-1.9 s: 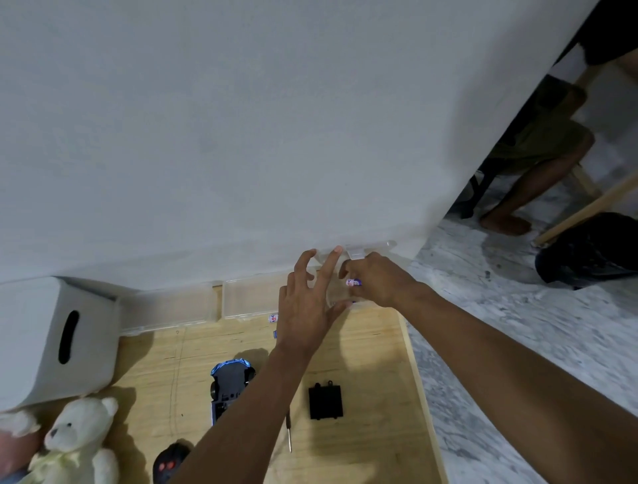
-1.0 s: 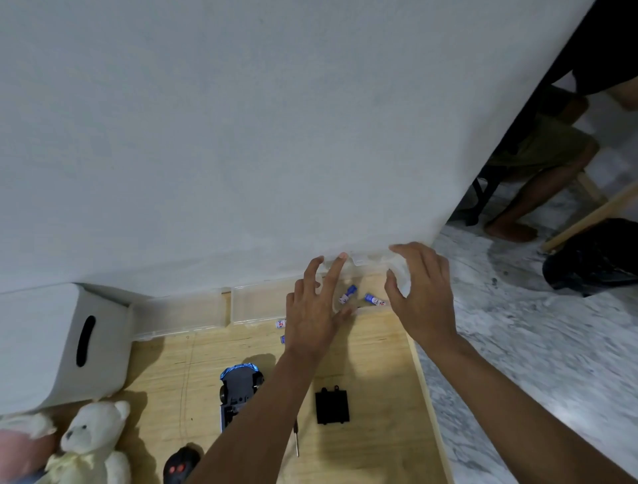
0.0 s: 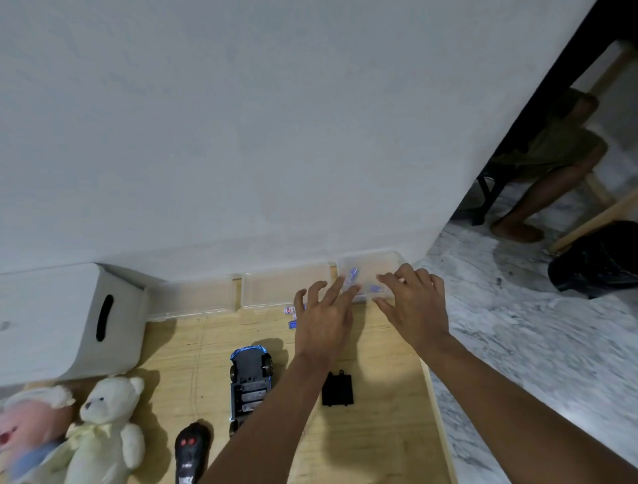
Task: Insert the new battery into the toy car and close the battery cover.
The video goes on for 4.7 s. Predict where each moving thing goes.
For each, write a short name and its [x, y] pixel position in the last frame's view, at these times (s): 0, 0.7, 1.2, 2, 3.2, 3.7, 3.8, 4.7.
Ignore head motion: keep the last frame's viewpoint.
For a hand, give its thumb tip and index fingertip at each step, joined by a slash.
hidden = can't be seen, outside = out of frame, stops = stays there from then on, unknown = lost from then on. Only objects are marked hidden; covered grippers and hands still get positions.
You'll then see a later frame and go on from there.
blue and white battery: [290, 309] [290, 309] [290, 309] [290, 309] [288, 333] [241, 361] [240, 363] [230, 379]
blue and white battery: [293, 324] [296, 331] [298, 335] [299, 336] hidden [272, 374] [271, 378] hidden
left hand: [344, 313]/[354, 289] [252, 435]/[235, 360] [249, 426]/[239, 356] [237, 403]/[224, 338] [235, 411]/[225, 347] [240, 415]/[229, 341] [238, 417]/[225, 343] [236, 428]/[217, 349]
right hand: [379, 303]/[384, 281] [310, 342]/[287, 323] [309, 346]/[305, 332] [313, 341]/[309, 334] [296, 338]/[298, 329] [247, 358]/[250, 350] [245, 361]/[253, 353] [244, 372]/[251, 370]

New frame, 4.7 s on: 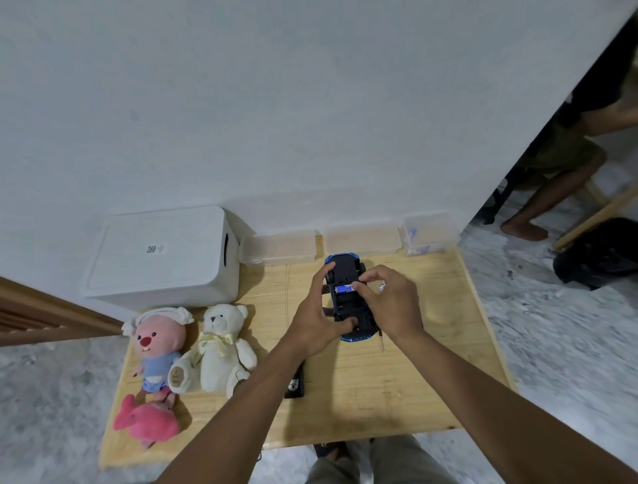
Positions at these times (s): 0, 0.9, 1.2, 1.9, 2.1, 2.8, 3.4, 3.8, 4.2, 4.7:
blue toy car: [349, 297] [352, 306] [350, 307] [351, 307] [351, 308] [355, 314] [359, 316] [355, 313] [352, 308] [348, 301]
blue and white battery: [345, 288] [349, 295] [344, 298] [343, 298] [342, 298] [348, 302] [353, 306] [351, 302] [346, 298] [347, 292]
blue and white battery: hidden [371, 282] [371, 281] [358, 300] [350, 295] [352, 311] [355, 314] [354, 311] [347, 306] [348, 300]
blue and white battery: hidden hidden hidden hidden hidden hidden hidden [370, 287] [359, 297] [348, 307]
left hand: [353, 323]/[335, 264] [353, 330]/[337, 273] [352, 330]/[334, 273] [352, 330]/[336, 275] [353, 332]/[336, 276] [358, 334]/[342, 278] [362, 339]/[348, 282] [356, 341]/[341, 279] [355, 337]/[337, 276] [351, 330]/[334, 268]
right hand: [356, 283]/[361, 282] [354, 279]/[357, 276] [342, 291]/[342, 285] [360, 305]/[354, 297] [351, 301]/[353, 294] [348, 312]/[341, 306] [353, 313]/[358, 312] [371, 296]/[363, 280] [357, 305]/[363, 292] [363, 304]/[361, 304]

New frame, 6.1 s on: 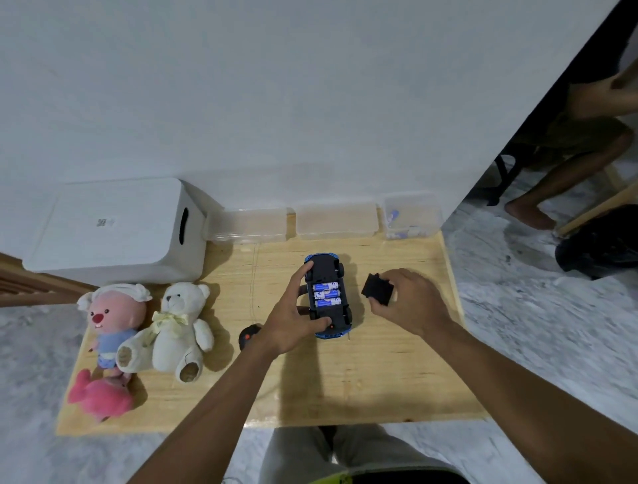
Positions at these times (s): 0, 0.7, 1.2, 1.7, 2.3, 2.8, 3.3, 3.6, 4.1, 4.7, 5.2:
blue toy car: [327, 295] [334, 296] [334, 295] [333, 295] [330, 294] [310, 301] [308, 304] [322, 292] [329, 285] stops
black battery cover: [377, 289] [333, 292] [334, 292] [332, 292] [330, 292] [309, 299] [308, 301] [322, 289] [328, 282] stops
small screwdriver: [344, 323] [344, 323] [344, 323] [344, 323] [344, 323] [344, 323] [355, 297] [339, 248] [344, 242] stops
left hand: [328, 323]/[313, 264] [334, 322]/[320, 261] [336, 322]/[320, 260] [333, 323]/[319, 259] [331, 322]/[315, 258] [313, 326]/[295, 266] [308, 330]/[291, 269] [319, 317]/[307, 254] [328, 309]/[314, 245] stops
right hand: [374, 303]/[383, 283] [334, 299]/[330, 273] [340, 286]/[334, 277] [345, 276]/[333, 279] [332, 285]/[328, 278] [352, 295]/[359, 291] [356, 303]/[358, 298] [343, 243]/[342, 237] [346, 240]/[343, 235] [340, 242]/[338, 237] [342, 243]/[335, 233]

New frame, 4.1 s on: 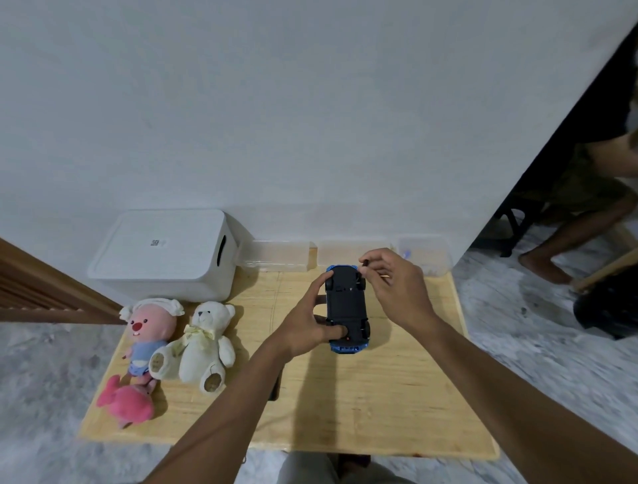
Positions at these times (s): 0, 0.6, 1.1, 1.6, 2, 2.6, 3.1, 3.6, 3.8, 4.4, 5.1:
blue toy car: [347, 308] [345, 310] [347, 310] [355, 309] [361, 302] [370, 292] [355, 296] [335, 299] [326, 299] [310, 296] [310, 297]
black battery cover: [346, 305] [345, 307] [347, 307] [354, 306] [360, 299] [369, 289] [355, 293] [334, 296] [325, 296] [309, 293] [310, 294]
small screwdriver: [363, 267] [359, 268] [360, 267] [361, 268] [368, 261] [372, 245] hidden hidden hidden hidden hidden
left hand: [345, 330]/[335, 272] [343, 332]/[334, 275] [347, 332]/[336, 275] [354, 332]/[344, 276] [358, 322]/[348, 267] [369, 315]/[360, 257] [353, 317]/[343, 261] [331, 321]/[325, 262] [321, 320]/[318, 261] [305, 316]/[303, 257] [305, 318]/[302, 258]
right hand: [364, 268]/[361, 263] [359, 269]/[357, 265] [360, 270]/[354, 261] [359, 265]/[361, 264] [366, 262]/[367, 263] [364, 245]/[362, 240] [360, 247]/[364, 245] [336, 249]/[341, 249] [333, 247]/[329, 242] [316, 247]/[313, 238] [324, 248]/[322, 248]

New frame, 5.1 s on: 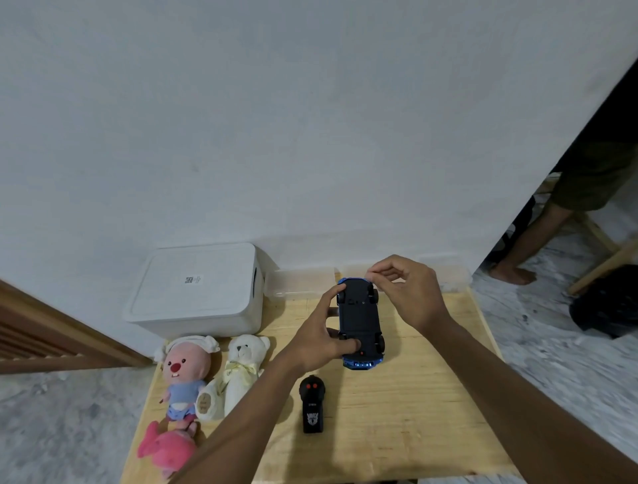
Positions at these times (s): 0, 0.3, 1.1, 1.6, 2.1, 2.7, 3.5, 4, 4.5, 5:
left hand: [358, 344]/[347, 286] [362, 345]/[352, 287] [365, 349]/[356, 291] [362, 346]/[351, 288] [358, 343]/[348, 285] [363, 348]/[354, 291] [358, 342]/[348, 286] [358, 341]/[347, 285] [364, 342]/[345, 282] [357, 313]/[342, 279]
right hand: [371, 275]/[370, 275] [376, 277]/[371, 275] [378, 281]/[373, 275] [379, 279]/[369, 269] [379, 277]/[371, 266] [368, 281]/[375, 281] [375, 278]/[367, 271] [373, 278]/[374, 277] [387, 300]/[379, 290] [360, 312]/[368, 286]

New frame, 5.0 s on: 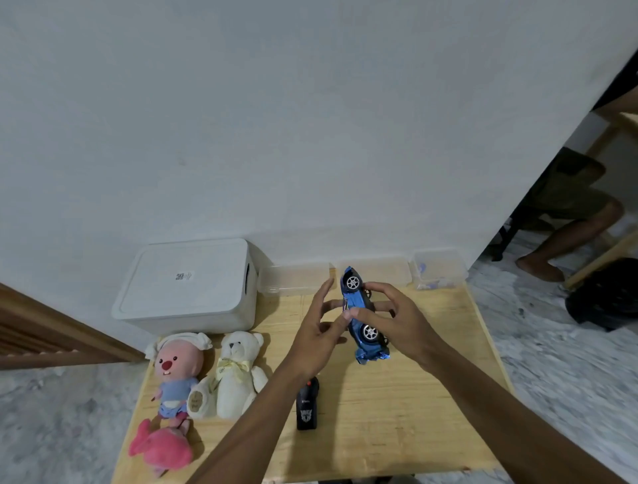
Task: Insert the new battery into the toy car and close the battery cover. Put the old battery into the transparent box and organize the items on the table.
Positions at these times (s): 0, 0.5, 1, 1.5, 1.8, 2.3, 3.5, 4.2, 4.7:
blue toy car: [363, 315] [375, 340] [381, 360] stops
long clear lidded box: [294, 278] [294, 278] [294, 278] [294, 278] [294, 278] [299, 276] [304, 265] stops
left hand: [350, 310]/[334, 276] [360, 328]/[359, 305] [381, 355]/[364, 327] [379, 344]/[359, 328] [303, 295]/[284, 275] [291, 294]/[281, 265] [297, 274]/[275, 248] stops
right hand: [353, 310]/[361, 283] [383, 328]/[379, 318] [391, 357]/[390, 344] [393, 351]/[398, 340] [356, 298]/[355, 279] [319, 288]/[317, 263] [330, 255]/[333, 246] [312, 273]/[311, 272] [330, 265]/[334, 252]

